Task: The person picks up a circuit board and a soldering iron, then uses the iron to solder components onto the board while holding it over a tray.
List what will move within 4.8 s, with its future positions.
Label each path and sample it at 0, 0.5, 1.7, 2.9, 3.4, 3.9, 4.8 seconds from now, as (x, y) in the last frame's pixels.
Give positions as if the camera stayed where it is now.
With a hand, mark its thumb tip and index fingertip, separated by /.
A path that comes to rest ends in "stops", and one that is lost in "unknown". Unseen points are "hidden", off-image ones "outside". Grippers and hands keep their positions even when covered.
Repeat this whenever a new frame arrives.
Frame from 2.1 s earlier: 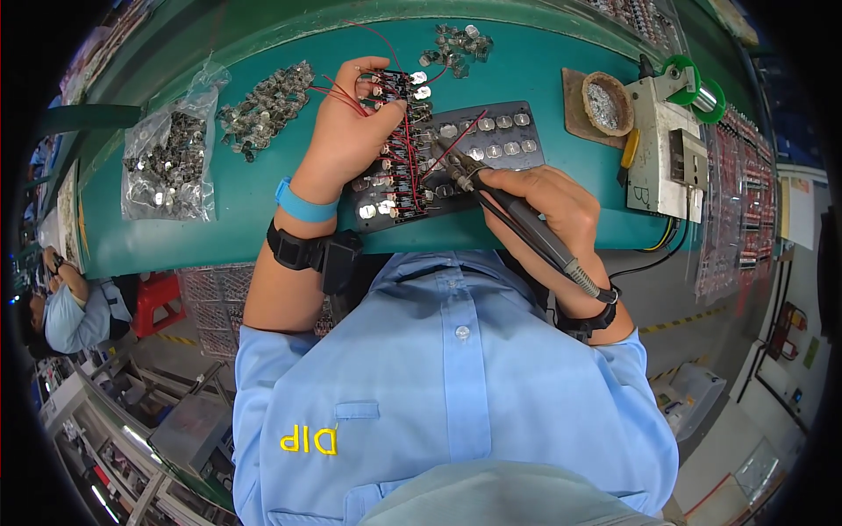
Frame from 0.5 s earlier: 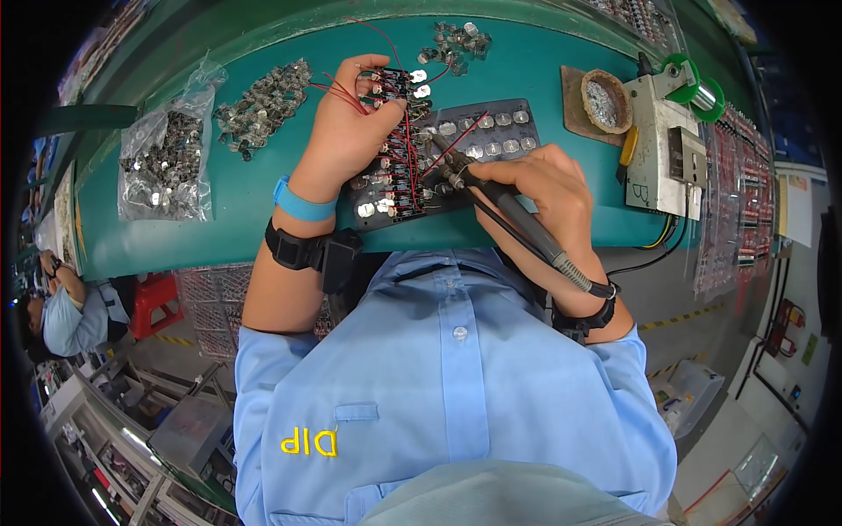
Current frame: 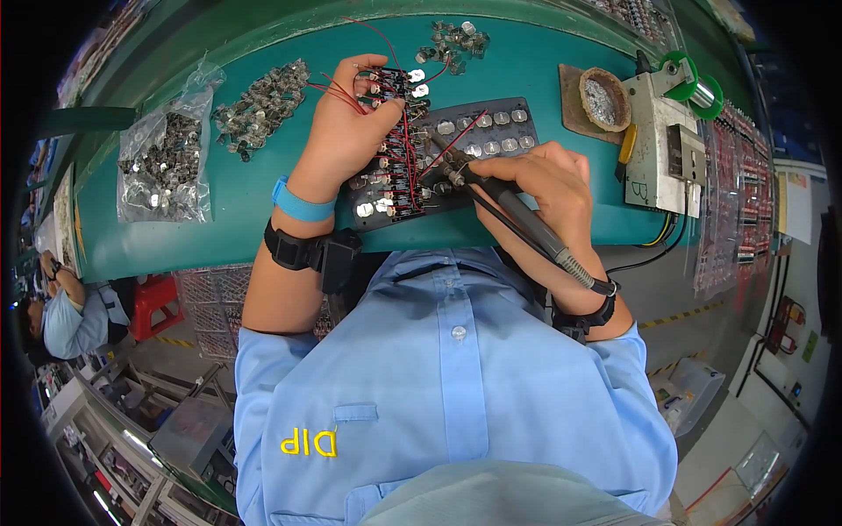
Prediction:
circuit board strip with red wires: (399, 139) (398, 139) hidden (416, 122) stops
soldering iron: (517, 210) (528, 215) (523, 209) (580, 208) (541, 218) (530, 210) (519, 218)
right hand: (492, 194)/(485, 168) (500, 199)/(496, 174) (491, 190)/(488, 166) (557, 190)/(567, 157) (518, 201)/(517, 178) (505, 195)/(501, 174) (499, 193)/(491, 174)

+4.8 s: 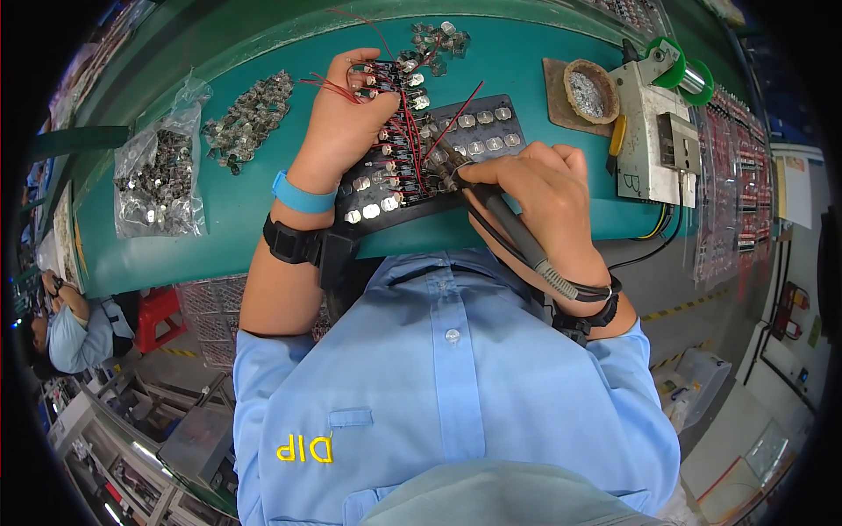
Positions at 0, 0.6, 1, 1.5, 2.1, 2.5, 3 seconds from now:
circuit board strip with red wires: (400, 130) (400, 130) (400, 130) (400, 130) (400, 129) (409, 117) (411, 114)
soldering iron: (505, 218) (504, 218) (509, 215) (516, 214) (545, 214) (556, 214) (542, 209)
left hand: (396, 97)/(377, 54) (396, 98)/(378, 54) (396, 98)/(378, 54) (396, 97)/(378, 53) (397, 94)/(376, 54) (399, 80)/(376, 41) (408, 84)/(385, 48)
right hand: (485, 194)/(473, 175) (485, 194)/(474, 175) (488, 196)/(478, 175) (494, 195)/(485, 172) (520, 195)/(519, 172) (531, 195)/(532, 171) (516, 193)/(513, 172)

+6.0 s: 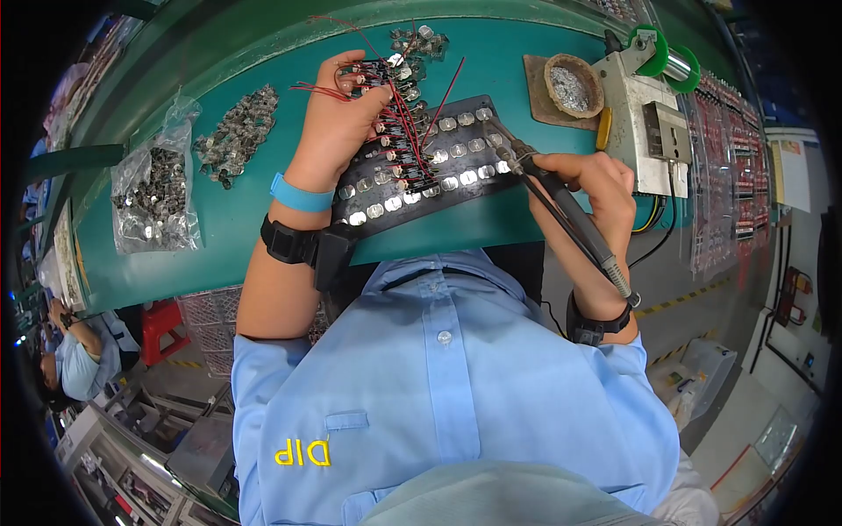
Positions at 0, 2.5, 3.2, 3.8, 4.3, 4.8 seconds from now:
soldering iron: (568, 206) (515, 209) (549, 206) (607, 188) (586, 187) (490, 146)
right hand: (540, 187)/(543, 166) (491, 190)/(485, 172) (522, 186)/(520, 158) (589, 156)/(596, 127) (559, 158)/(561, 121) (461, 145)/(459, 126)

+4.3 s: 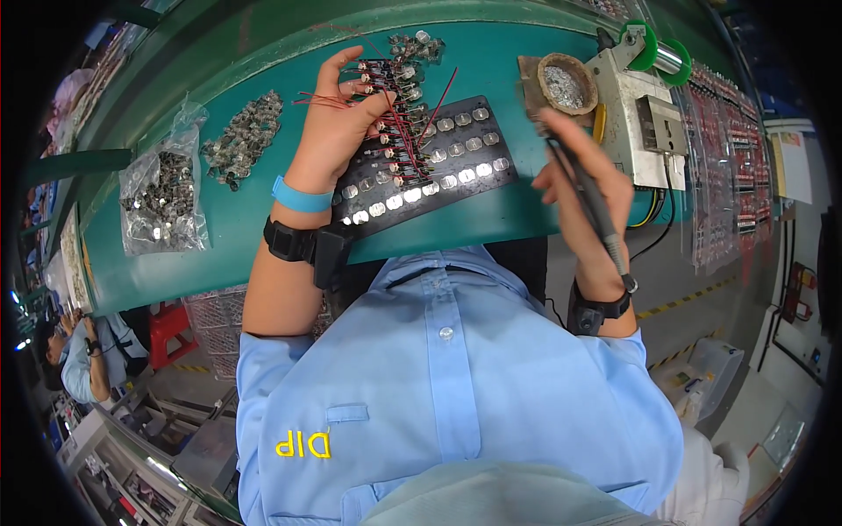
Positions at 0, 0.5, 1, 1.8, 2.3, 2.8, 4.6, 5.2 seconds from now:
circuit board strip with red wires: (397, 121) (400, 120) (401, 121) (409, 104) (403, 108) (403, 110) hidden (404, 109)
soldering iron: (581, 181) (486, 144) (475, 145) (589, 210) (549, 208) (527, 201) (520, 206) (557, 194)
left hand: (395, 96)/(363, 56) (387, 92)/(369, 63) (388, 94)/(378, 68) (391, 75)/(387, 60) (387, 84)/(386, 80) (393, 85)/(386, 81) unknown
right hand: (555, 155)/(554, 118) (459, 144)/(455, 125) (453, 152)/(446, 135) (565, 191)/(572, 154) (516, 192)/(520, 165) (507, 188)/(499, 162) (495, 183)/(492, 165) (526, 171)/(525, 147)

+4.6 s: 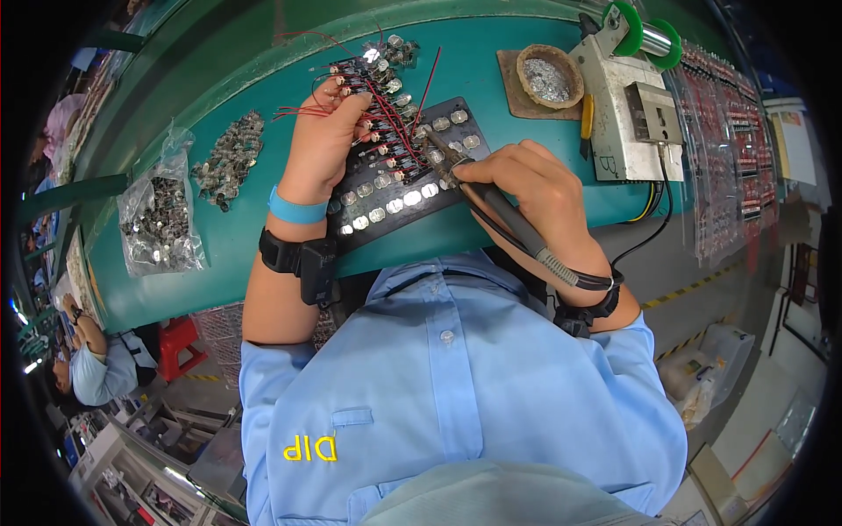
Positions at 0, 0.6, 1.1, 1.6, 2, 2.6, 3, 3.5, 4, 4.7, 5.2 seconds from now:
soldering iron: (503, 210) (540, 196) (581, 176) (551, 197) (539, 201) (530, 201) (527, 200) (523, 200) (524, 201) (528, 198) (584, 171)
right hand: (476, 188)/(469, 171) (507, 173)/(502, 149) (559, 153)/(561, 119) (524, 178)/(527, 156) (510, 183)/(505, 163) (507, 184)/(500, 163) (505, 182)/(496, 164) (499, 181)/(492, 163) (500, 181)/(492, 165) (500, 181)/(493, 161) (550, 157)/(555, 129)

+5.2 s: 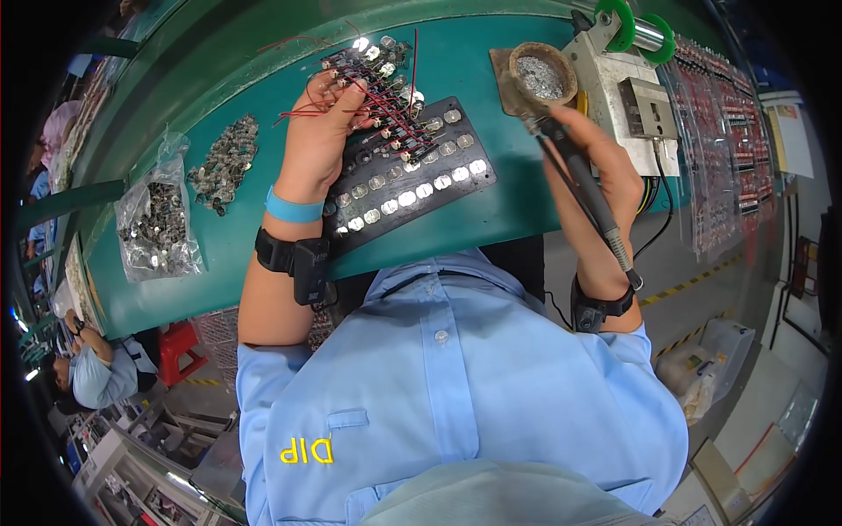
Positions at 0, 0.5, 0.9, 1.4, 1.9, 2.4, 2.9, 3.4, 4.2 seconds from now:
soldering iron: (578, 168) (552, 187) (487, 142) (475, 143) (547, 174) (580, 207) (539, 202) (532, 197) (518, 203)
left hand: (361, 84)/(349, 71) (353, 86)/(343, 72) (344, 85)/(339, 76) (345, 87)/(339, 84) (345, 86)/(340, 76) (355, 77)/(341, 66) (358, 78)/(343, 65) stops
right hand: (543, 155)/(548, 126) (514, 169)/(515, 129) (465, 139)/(457, 122) (456, 137)/(448, 124) (508, 155)/(514, 121) (533, 186)/(554, 150) (516, 185)/(512, 161) (511, 180)/(505, 158) (499, 178)/(494, 164)

